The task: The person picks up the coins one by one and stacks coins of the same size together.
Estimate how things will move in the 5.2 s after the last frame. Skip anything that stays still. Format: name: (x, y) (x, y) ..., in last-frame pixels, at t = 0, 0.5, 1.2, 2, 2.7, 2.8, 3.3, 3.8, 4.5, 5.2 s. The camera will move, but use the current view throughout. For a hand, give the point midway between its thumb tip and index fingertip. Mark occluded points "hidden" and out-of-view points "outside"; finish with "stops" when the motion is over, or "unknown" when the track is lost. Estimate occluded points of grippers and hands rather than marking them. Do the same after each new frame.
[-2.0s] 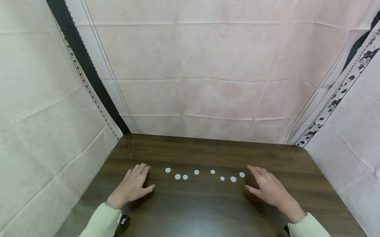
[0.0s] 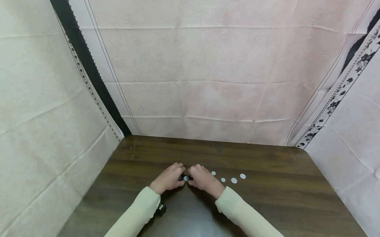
medium silver coin: (186, 178) (186, 178) (186, 178) (190, 183) (192, 193) stops
left hand: (183, 179) (184, 179) (184, 179) (187, 185) (188, 194) stops
right hand: (187, 181) (187, 181) (188, 181) (194, 185) (197, 195) (197, 196) (196, 197) (197, 194) (199, 179) (198, 176)

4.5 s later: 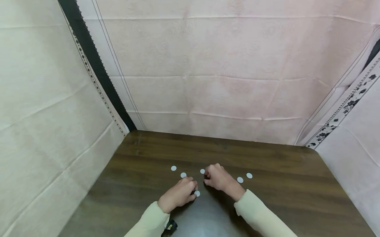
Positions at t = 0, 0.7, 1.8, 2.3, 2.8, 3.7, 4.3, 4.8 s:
medium silver coin: (202, 171) (202, 171) (201, 172) (201, 172) (200, 172) (201, 173) (202, 175) (202, 180)

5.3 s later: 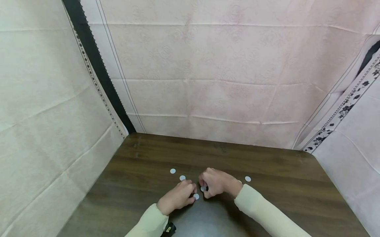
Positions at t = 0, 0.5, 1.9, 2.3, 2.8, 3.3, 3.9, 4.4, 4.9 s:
medium silver coin: (203, 189) (203, 194) (197, 196) stops
right hand: (203, 190) (203, 195) (198, 198) (198, 198) (198, 198) (198, 198) (197, 197) (197, 198) (200, 194)

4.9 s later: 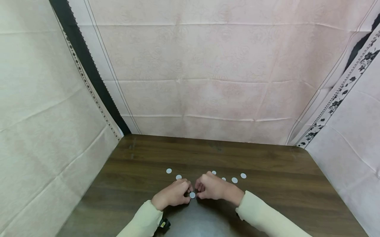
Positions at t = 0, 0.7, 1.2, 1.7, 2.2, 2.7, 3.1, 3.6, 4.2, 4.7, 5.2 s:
small silver coin: (214, 172) (214, 172) (214, 172) (214, 172) (213, 173) (213, 173) (212, 173) (212, 174) (211, 178) (210, 182) (208, 187)
right hand: (196, 193) (211, 174) (215, 173) (216, 172) (214, 171) (216, 172) (214, 175) (210, 177) (210, 180) (209, 185) (207, 190)

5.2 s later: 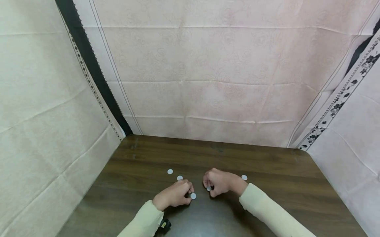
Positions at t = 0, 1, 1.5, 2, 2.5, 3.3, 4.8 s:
small silver coin: (209, 188) (203, 196) stops
left hand: (190, 197) (190, 198) (192, 198) (195, 198) (198, 197) stops
right hand: (208, 191) (203, 198) (201, 197) (202, 197) (201, 197) (217, 183) (226, 181)

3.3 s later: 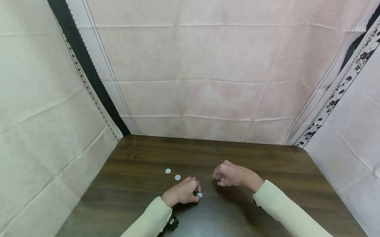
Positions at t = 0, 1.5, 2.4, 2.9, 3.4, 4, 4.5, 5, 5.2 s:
small silver coin: hidden (221, 178) (221, 179) (220, 180) (218, 183) (212, 187) (208, 191) (205, 192) (204, 193)
right hand: (215, 181) (223, 180) (222, 181) (220, 183) (218, 185) (211, 188) (208, 192) (205, 194) (204, 195)

